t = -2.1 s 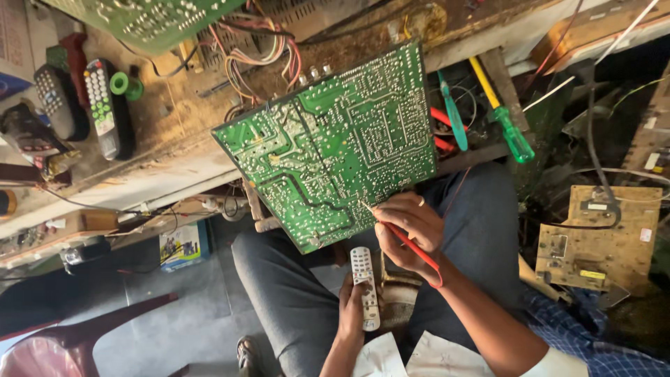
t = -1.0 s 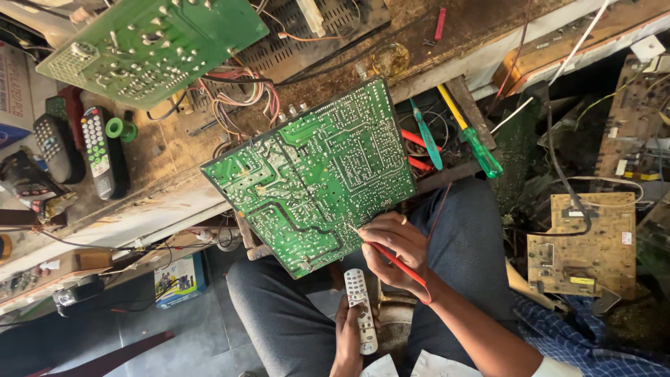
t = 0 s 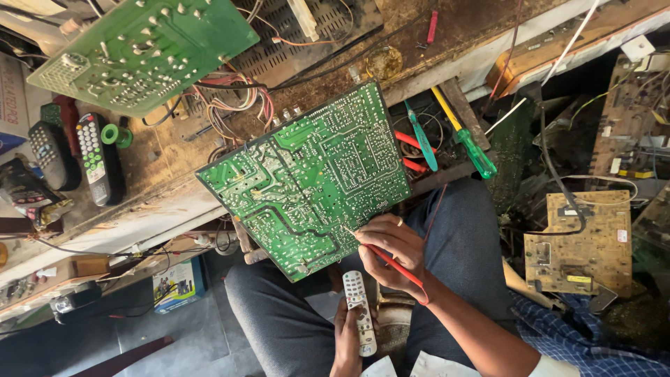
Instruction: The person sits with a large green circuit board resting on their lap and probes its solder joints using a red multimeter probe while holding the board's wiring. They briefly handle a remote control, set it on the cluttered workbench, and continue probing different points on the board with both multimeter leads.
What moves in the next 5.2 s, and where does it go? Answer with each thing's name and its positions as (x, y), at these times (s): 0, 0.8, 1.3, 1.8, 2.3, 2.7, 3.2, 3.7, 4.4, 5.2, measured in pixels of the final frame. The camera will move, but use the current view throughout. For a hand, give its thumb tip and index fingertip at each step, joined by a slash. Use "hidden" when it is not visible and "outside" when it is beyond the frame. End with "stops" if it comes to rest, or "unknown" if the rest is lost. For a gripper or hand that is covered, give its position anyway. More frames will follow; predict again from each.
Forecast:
red multimeter probe: (393, 263) (392, 263) (394, 266) (394, 266) (395, 267) (394, 267) (418, 286) (500, 293) (472, 189) (624, 198)
white remote control: (359, 313) (359, 314) (359, 313) (360, 314) (359, 315) (359, 315) (380, 323) (433, 324) (427, 145) (426, 149)
grey power cord with plug: (565, 192) (565, 192) (565, 192) (565, 192) (565, 192) (565, 192) (565, 192) (565, 192) (565, 192) (568, 151)
left hand: (359, 307)/(362, 300) (359, 307)/(363, 301) (358, 310)/(360, 298) (360, 310)/(362, 304) (359, 310)/(362, 305) (359, 309)/(362, 304) (372, 313)/(385, 317) (362, 310)/(399, 312) (369, 308)/(397, 308) (372, 305)/(398, 305)
right hand: (362, 243)/(360, 235) (362, 245)/(360, 237) (364, 244)/(361, 237) (364, 248)/(362, 239) (365, 247)/(363, 240) (364, 247)/(362, 239) (387, 277)/(379, 260) (462, 282)/(454, 276) (460, 159)/(467, 149) (571, 181)/(585, 192)

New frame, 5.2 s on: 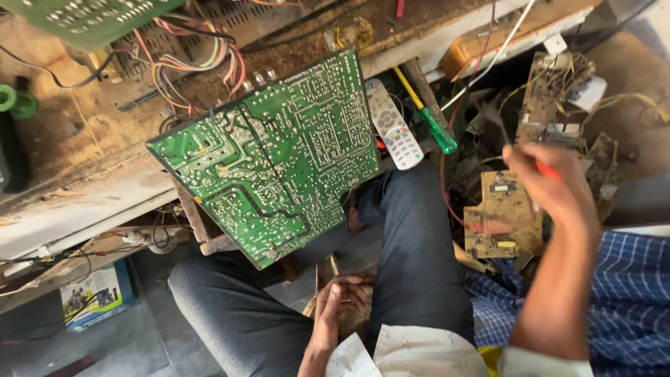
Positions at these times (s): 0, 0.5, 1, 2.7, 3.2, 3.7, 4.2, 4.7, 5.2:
red multimeter probe: (544, 169) (554, 233) (615, 278) hidden hidden outside outside outside hidden
grey power cord with plug: (500, 131) (425, 248) (411, 195) hidden hidden hidden hidden hidden hidden
left hand: (336, 285)/(359, 282) (347, 281)/(363, 264) (423, 280)/(406, 229) (393, 336)/(384, 325) (335, 320)/(334, 306) (340, 285)/(355, 274) (339, 272)/(347, 264) (335, 271)/(342, 264) (330, 272)/(336, 268)
right hand: (506, 156)/(515, 165) (500, 209)/(488, 202) (586, 241)/(568, 214) unknown

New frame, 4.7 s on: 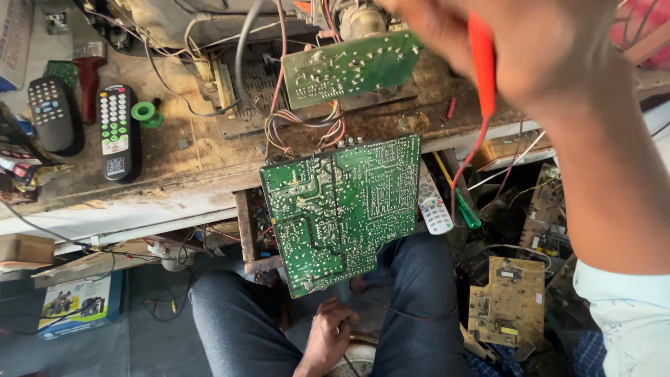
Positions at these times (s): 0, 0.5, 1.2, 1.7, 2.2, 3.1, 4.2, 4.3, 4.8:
red multimeter probe: (482, 58) hidden hidden hidden hidden (419, 250) (431, 232) (428, 234) (455, 288)
large green circuit board: (341, 212) (341, 212) (341, 212) (341, 212) (341, 212) (341, 200) (350, 191) (350, 191) (370, 192)
black multimeter probe: hidden hidden hidden hidden hidden (256, 308) (272, 286) (269, 286) (264, 318)
left hand: (344, 325)/(352, 319) (339, 325)/(346, 321) (401, 265)/(392, 237) (448, 128)/(440, 122) (464, 318)/(465, 273) (300, 310)/(264, 280) (312, 285)/(281, 261) (311, 286)/(278, 261) (281, 308)/(258, 288)
right hand: (453, 59)/(467, 55) (541, 116)/(547, 112) (487, 151)/(494, 139) (487, 182)/(494, 165) (489, 305)/(495, 277) (393, 251)/(406, 222) (409, 223)/(417, 208) (407, 227)/(419, 206) (439, 268)/(438, 247)

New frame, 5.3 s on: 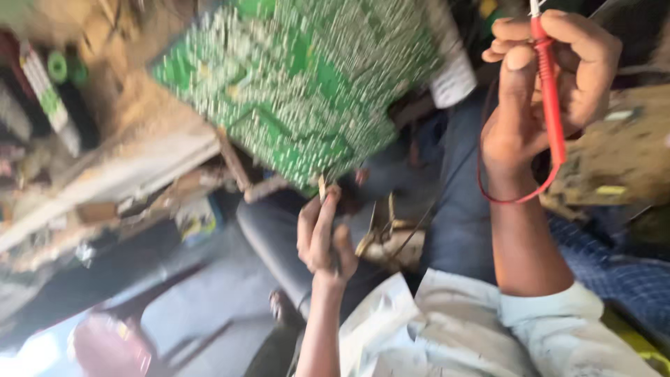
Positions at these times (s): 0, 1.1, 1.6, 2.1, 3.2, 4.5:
red multimeter probe: (548, 84) (484, 146) (398, 183) (393, 165) (401, 155) (390, 162)
black multimeter probe: (329, 230) (363, 201) (359, 210) (357, 205) stops
small wired red LED: (361, 176) (388, 178) hidden hidden hidden hidden
left hand: (342, 222)/(328, 193) (372, 183)/(378, 180) (369, 186)/(373, 185) stops
right hand: (515, 54)/(541, 36) (470, 120)/(493, 97) (363, 190)/(370, 158) (352, 172)/(367, 136) (359, 159)/(380, 124) (352, 174)/(374, 140)

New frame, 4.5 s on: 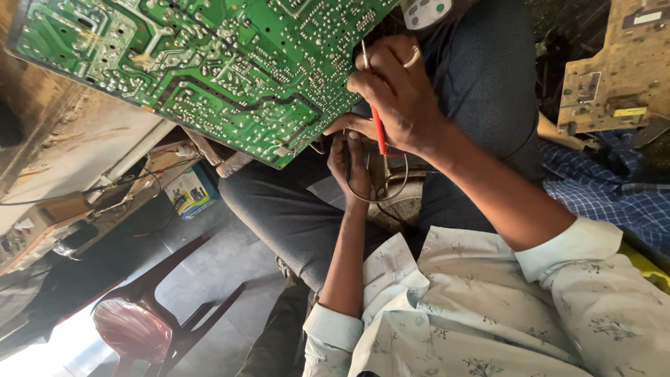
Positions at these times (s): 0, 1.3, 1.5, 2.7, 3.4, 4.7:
red multimeter probe: (375, 110) (373, 110) (371, 110) (371, 115) (422, 116) (409, 129)
black multimeter probe: (347, 159) (345, 159) (344, 157) (346, 160) (350, 151) (319, 187)
left hand: (353, 135)/(359, 132) (352, 134)/(358, 133) (351, 135)/(355, 131) (354, 137)/(356, 126) (364, 139)/(354, 126) (333, 148)/(314, 138)
right hand: (333, 128)/(353, 85) (331, 117)/(351, 86) (341, 120)/(352, 90) (323, 127)/(352, 90) (369, 126)/(376, 73) (357, 120)/(351, 109)

